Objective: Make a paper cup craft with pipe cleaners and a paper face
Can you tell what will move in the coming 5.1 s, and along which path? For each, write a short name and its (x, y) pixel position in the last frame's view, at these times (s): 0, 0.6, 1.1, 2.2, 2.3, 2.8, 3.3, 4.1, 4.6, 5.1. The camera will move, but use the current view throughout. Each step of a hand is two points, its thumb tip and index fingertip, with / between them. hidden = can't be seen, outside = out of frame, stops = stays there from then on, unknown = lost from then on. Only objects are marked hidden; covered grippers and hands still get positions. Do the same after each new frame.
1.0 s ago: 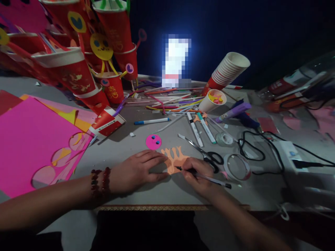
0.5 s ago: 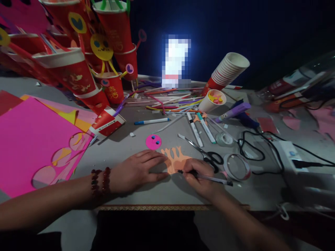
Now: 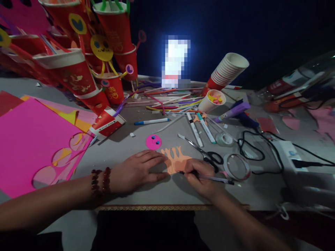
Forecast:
right hand: (189, 172)/(191, 179) (187, 166)/(186, 170) (185, 166)/(185, 171) (186, 166)/(186, 171) (187, 167)/(187, 171) (188, 168)/(189, 173) (189, 169)/(189, 175) (189, 171)/(191, 178) stops

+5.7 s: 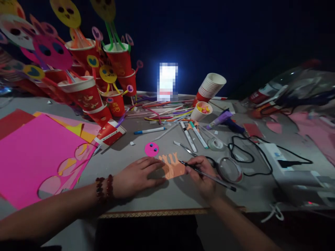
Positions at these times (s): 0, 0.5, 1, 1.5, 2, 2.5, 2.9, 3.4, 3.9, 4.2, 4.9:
black pen: (208, 176) (208, 204) (191, 218) (197, 234) outside outside (182, 150) (178, 143) (176, 150) stops
white marker with teal cap: (198, 135) (198, 135) (198, 135) (198, 135) (198, 135) (198, 135) (198, 135) (198, 135) (198, 135) (199, 135) (181, 172)
left hand: (155, 182)/(167, 179) (154, 178)/(160, 170) (156, 202)/(165, 193) (158, 193)/(165, 196) (162, 235)/(169, 231) (159, 210)/(162, 213) (145, 140)/(145, 138) (140, 137)/(144, 132) (141, 139)/(145, 135) (149, 151)/(152, 149) (160, 171)/(160, 163)
right hand: (188, 166)/(190, 165) (183, 187)/(179, 187) (168, 204)/(164, 201) (165, 207)/(164, 205) outside/(167, 238) (162, 219)/(154, 221) (185, 155)/(173, 151) (183, 147)/(170, 144) (195, 143)/(185, 137) (201, 138)/(201, 136) (184, 173)/(179, 171)

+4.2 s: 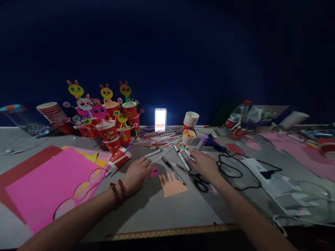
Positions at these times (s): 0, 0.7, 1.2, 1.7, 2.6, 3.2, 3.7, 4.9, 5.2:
white marker with teal cap: (189, 155) (172, 179) (181, 194) (226, 174) (185, 186) (187, 187) (186, 185) (163, 205) (170, 196)
left hand: (151, 170)/(153, 168) (159, 180)/(159, 175) (167, 201)/(160, 198) (143, 194)/(135, 210) (158, 191)/(155, 192) (152, 199)/(157, 196) (153, 194)/(157, 193) (148, 204)/(156, 179) (148, 194)/(162, 168)
right hand: (191, 157)/(192, 156) (175, 178)/(173, 179) (161, 189)/(166, 196) (203, 166)/(206, 175) (178, 179)/(174, 176) (179, 181)/(175, 178) (177, 181)/(176, 180) (152, 201)/(143, 203) (161, 195)/(149, 201)

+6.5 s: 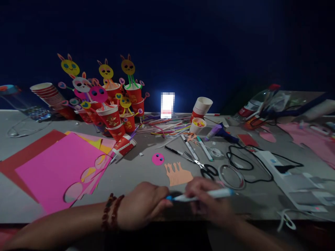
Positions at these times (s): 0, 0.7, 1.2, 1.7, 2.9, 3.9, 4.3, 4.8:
white marker with blue cap: (202, 195) (196, 179) (197, 188) (191, 181) stops
left hand: (166, 196)/(159, 200) (164, 182)/(171, 177) (165, 186)/(172, 181) (165, 186)/(171, 182) stops
right hand: (203, 177)/(202, 190) (185, 174)/(180, 174) (184, 179)/(181, 177) (180, 178)/(182, 183) (179, 178)/(181, 183) (181, 181)/(183, 186) (182, 181)/(184, 187) (180, 178)/(182, 183)

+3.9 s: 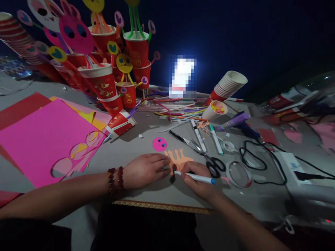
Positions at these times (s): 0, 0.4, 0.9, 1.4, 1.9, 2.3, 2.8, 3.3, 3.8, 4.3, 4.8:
white marker with blue cap: (196, 177) (196, 178) (195, 175) (195, 174) (195, 175) (195, 176) (196, 177) (196, 175) (195, 175) (196, 176) (204, 172)
right hand: (184, 173)/(186, 179) (185, 174)/(186, 180) (184, 170)/(185, 175) (182, 170)/(184, 174) (183, 170)/(185, 176) (185, 172)/(186, 177) (186, 173)/(186, 179) (183, 170)/(185, 175) (184, 171)/(185, 176) (185, 173)/(186, 178) (189, 167)/(191, 171)

